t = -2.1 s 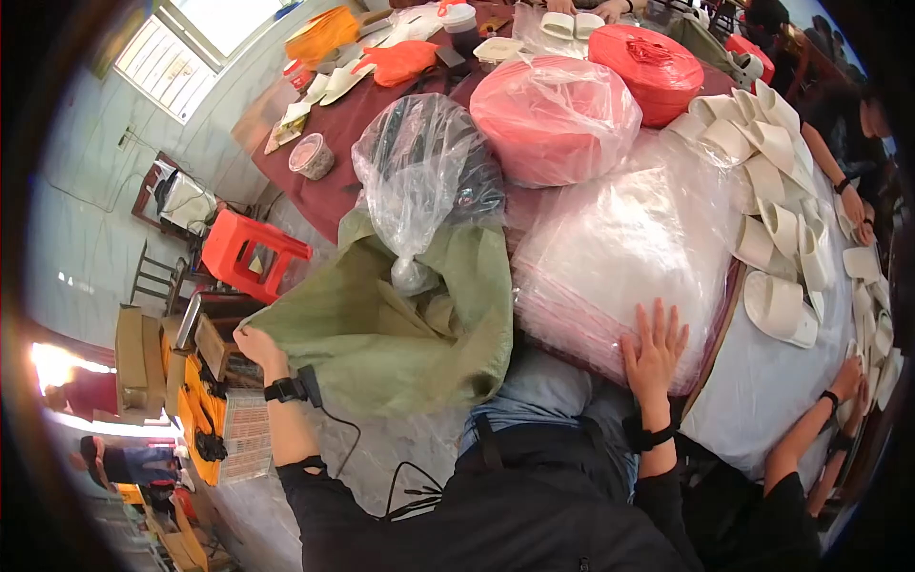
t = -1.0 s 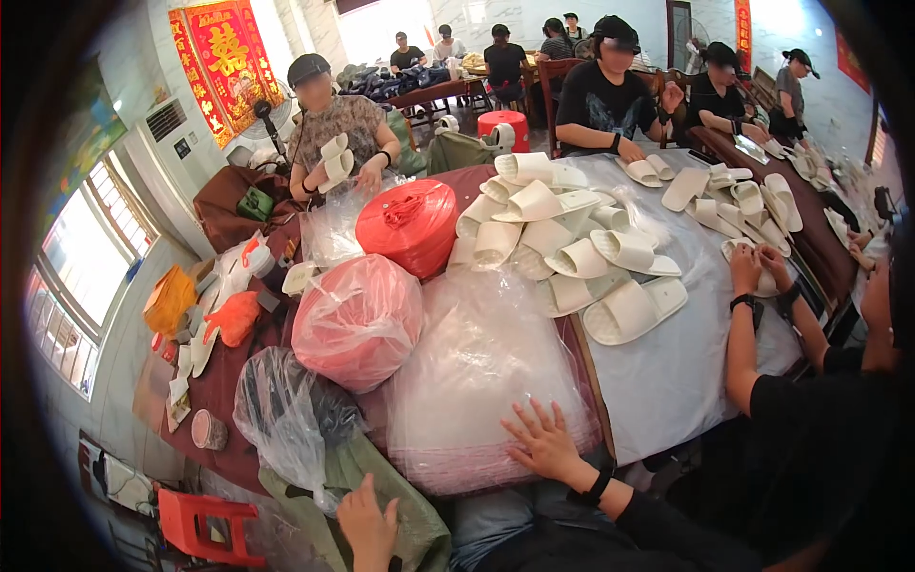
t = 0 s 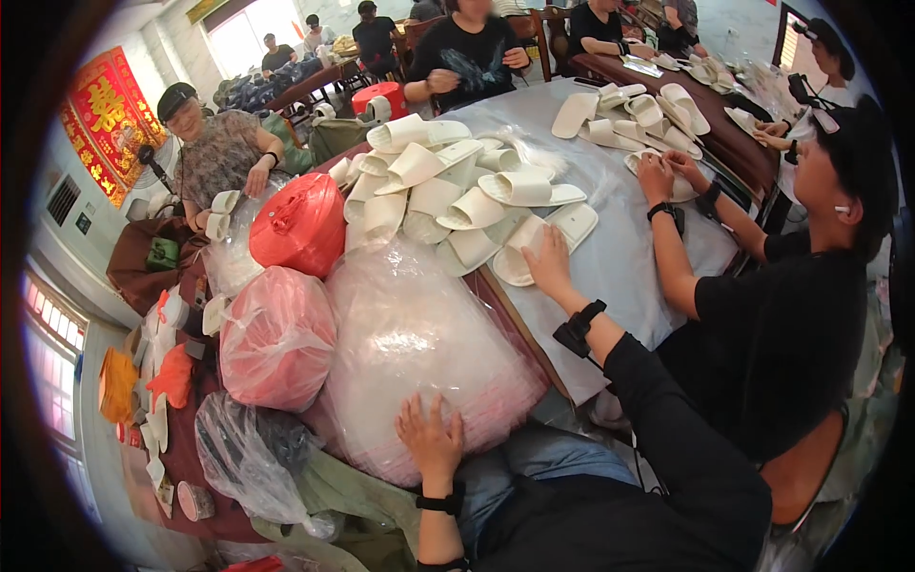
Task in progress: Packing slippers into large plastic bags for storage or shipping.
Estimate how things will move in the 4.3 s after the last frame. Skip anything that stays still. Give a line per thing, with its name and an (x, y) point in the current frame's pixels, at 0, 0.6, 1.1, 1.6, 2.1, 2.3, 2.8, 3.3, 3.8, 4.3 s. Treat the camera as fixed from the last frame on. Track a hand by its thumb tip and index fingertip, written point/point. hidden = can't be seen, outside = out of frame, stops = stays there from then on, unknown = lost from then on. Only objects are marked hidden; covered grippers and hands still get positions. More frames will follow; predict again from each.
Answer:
white slipper: (543, 243) (579, 320) (568, 314) (559, 312) (563, 315) (563, 317) (560, 397) (563, 465) (559, 462) (555, 465)
white slipper: hidden (516, 259) (516, 259) (516, 259) (504, 285) (503, 297) (445, 398) (468, 486) (489, 468) (502, 474)
right hand: (525, 249)/(548, 222) (566, 308)/(569, 284) (559, 312)/(555, 271) (541, 294)/(556, 262) (540, 298)/(539, 283) (542, 297)/(543, 288) (580, 342)/(569, 346) (558, 404)/(559, 416) (551, 409)/(549, 421) (547, 416)/(547, 429)

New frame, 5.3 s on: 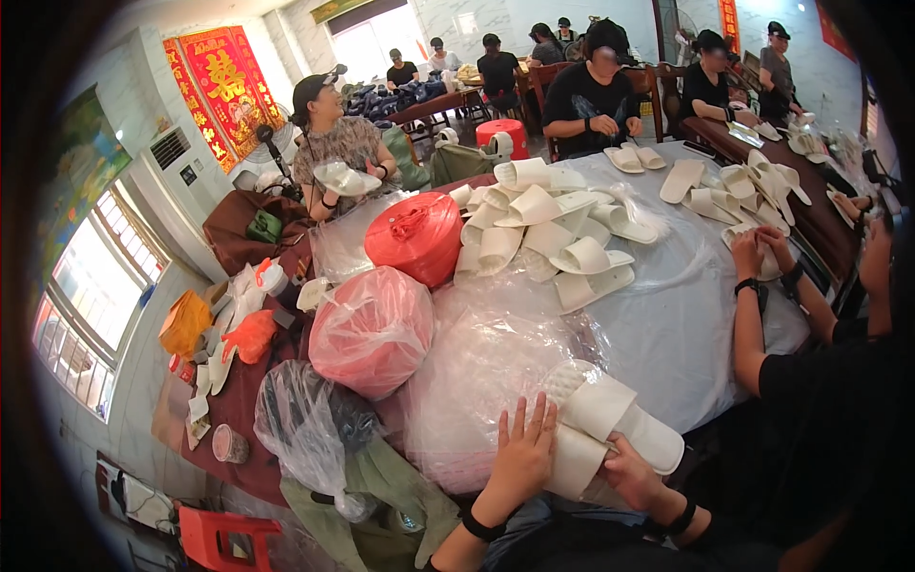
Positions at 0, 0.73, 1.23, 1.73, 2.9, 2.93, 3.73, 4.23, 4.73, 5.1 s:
white slipper: (572, 460) (547, 418) (539, 406) (532, 388) (532, 401) (533, 400) (514, 385) (513, 382) (512, 384) (517, 376)
white slipper: (612, 412) (598, 385) (587, 375) (575, 361) (580, 364) (580, 363) (572, 359) stops
clear plastic bag: (515, 375) (542, 373) (546, 367) (530, 370) (548, 379) (548, 379) (537, 378) (540, 375) stops
left hand: (552, 439)/(552, 403) (589, 471)/(597, 434) (508, 409)/(509, 399) (516, 411)/(522, 402) (511, 417)/(523, 409) (511, 417)/(522, 409) (521, 428)/(523, 409) (517, 433)/(523, 410) (517, 423)/(523, 408) (516, 422)/(521, 404)
right hand: (607, 463)/(594, 435) (577, 453)/(582, 408) (564, 422)/(566, 386) (554, 386)/(556, 357) (561, 463)/(557, 414) (559, 461)/(557, 412) (577, 434)/(573, 404) (565, 423)/(559, 394) (544, 443)/(538, 412) (562, 426)/(553, 400)

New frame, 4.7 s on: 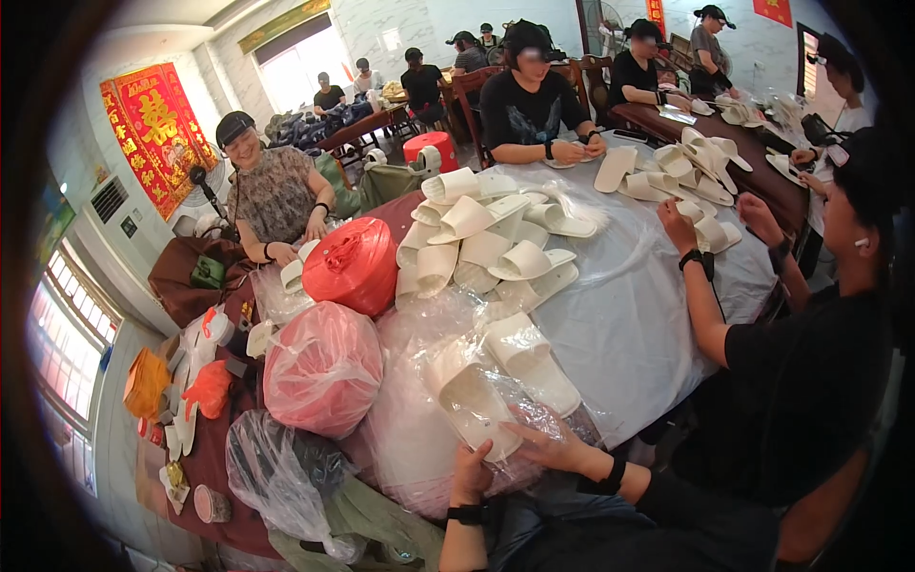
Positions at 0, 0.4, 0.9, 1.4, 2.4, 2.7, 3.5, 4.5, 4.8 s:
white slipper: (472, 400) (476, 392) (478, 389) (475, 389) (485, 392) (470, 397) (485, 407) (328, 430) (247, 511)
white slipper: (530, 363) (531, 362) (531, 361) (529, 362) (535, 365) (523, 367) (520, 388) (384, 389) (287, 465)
clear plastic bag: (500, 389) (502, 382) (501, 380) (498, 379) (512, 391) (498, 390) (498, 400) (352, 419) (268, 491)
left hand: (485, 438)/(489, 422) (484, 437)/(486, 418) (491, 455)/(486, 413) (489, 451)/(486, 423) (495, 440)/(495, 421) (486, 441)/(505, 430) (501, 447)/(548, 444) (414, 523)/(414, 506) (355, 558)/(360, 558)
right hand: (517, 454)/(504, 425) (531, 434)/(516, 410) (532, 432)/(522, 407) (499, 449)/(504, 409) (596, 405)/(594, 384) (586, 398)/(574, 388) (534, 491)/(523, 464) (503, 481)/(489, 446) (490, 467)/(471, 436)

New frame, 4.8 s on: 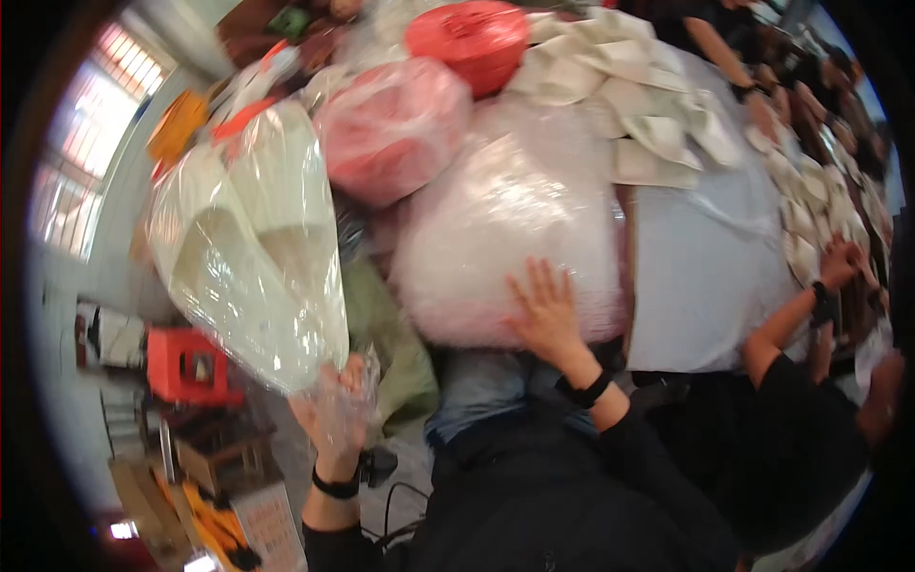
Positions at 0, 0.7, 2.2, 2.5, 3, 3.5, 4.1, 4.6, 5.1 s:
green woven sack: (386, 350) (386, 350) (344, 330) (340, 334) (340, 336) (341, 353) (337, 361) (313, 407) (328, 369)
white slipper: (222, 279) (290, 420) hidden hidden hidden hidden hidden hidden hidden
white slipper: (293, 229) (313, 395) hidden hidden hidden hidden hidden hidden hidden
clear plastic bag: (257, 257) (304, 417) hidden hidden hidden hidden hidden hidden hidden
left hand: (324, 368)/(328, 369) (367, 459)/(329, 459) (336, 336)/(344, 332) (340, 345)/(346, 343) (357, 350)/(361, 353) (356, 391)/(358, 396) (292, 403)/(290, 411) (283, 454)/(263, 452) (376, 428)/(376, 383)

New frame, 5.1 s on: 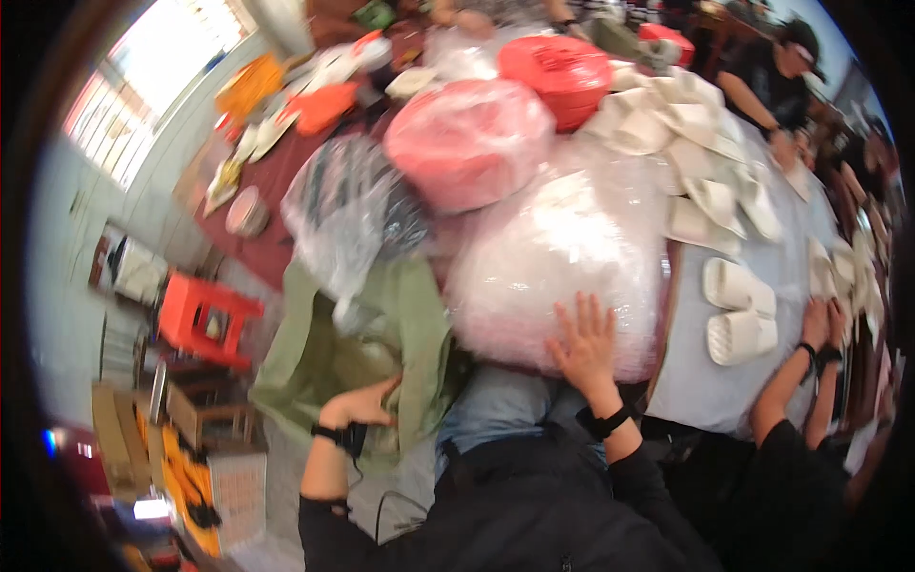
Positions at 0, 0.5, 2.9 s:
green woven sack: (357, 357) (390, 334) (390, 334)
left hand: (391, 426)/(400, 383) (449, 400)/(453, 391) unknown

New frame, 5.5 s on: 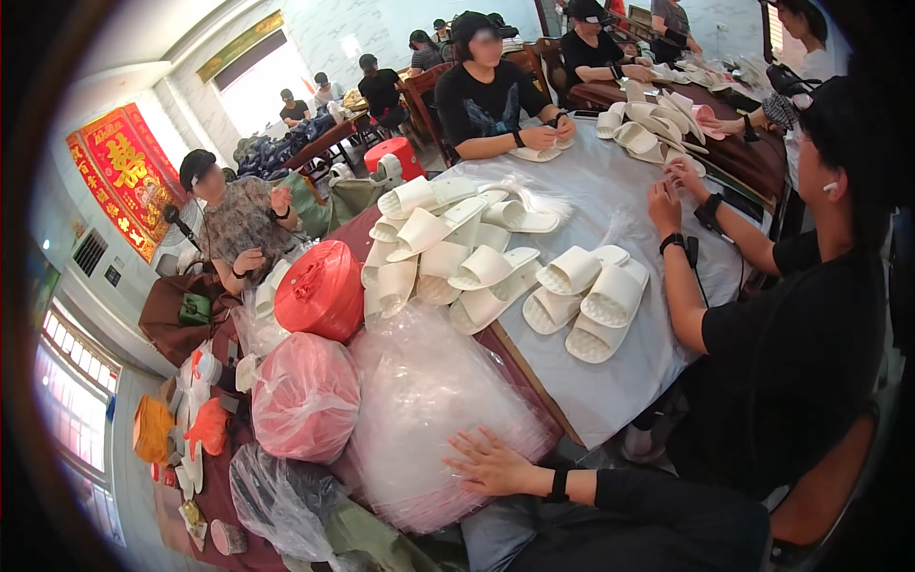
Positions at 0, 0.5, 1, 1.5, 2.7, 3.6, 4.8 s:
pair of white slippers: (595, 282) (595, 282) (595, 282) (595, 282) (534, 287) (482, 506) (492, 423)
right hand: (463, 483)/(444, 458) (466, 484)/(447, 458) (468, 483)/(448, 457) (494, 428)/(480, 407) (568, 276)/(583, 276) (543, 458)/(521, 467) (523, 391)/(545, 365)

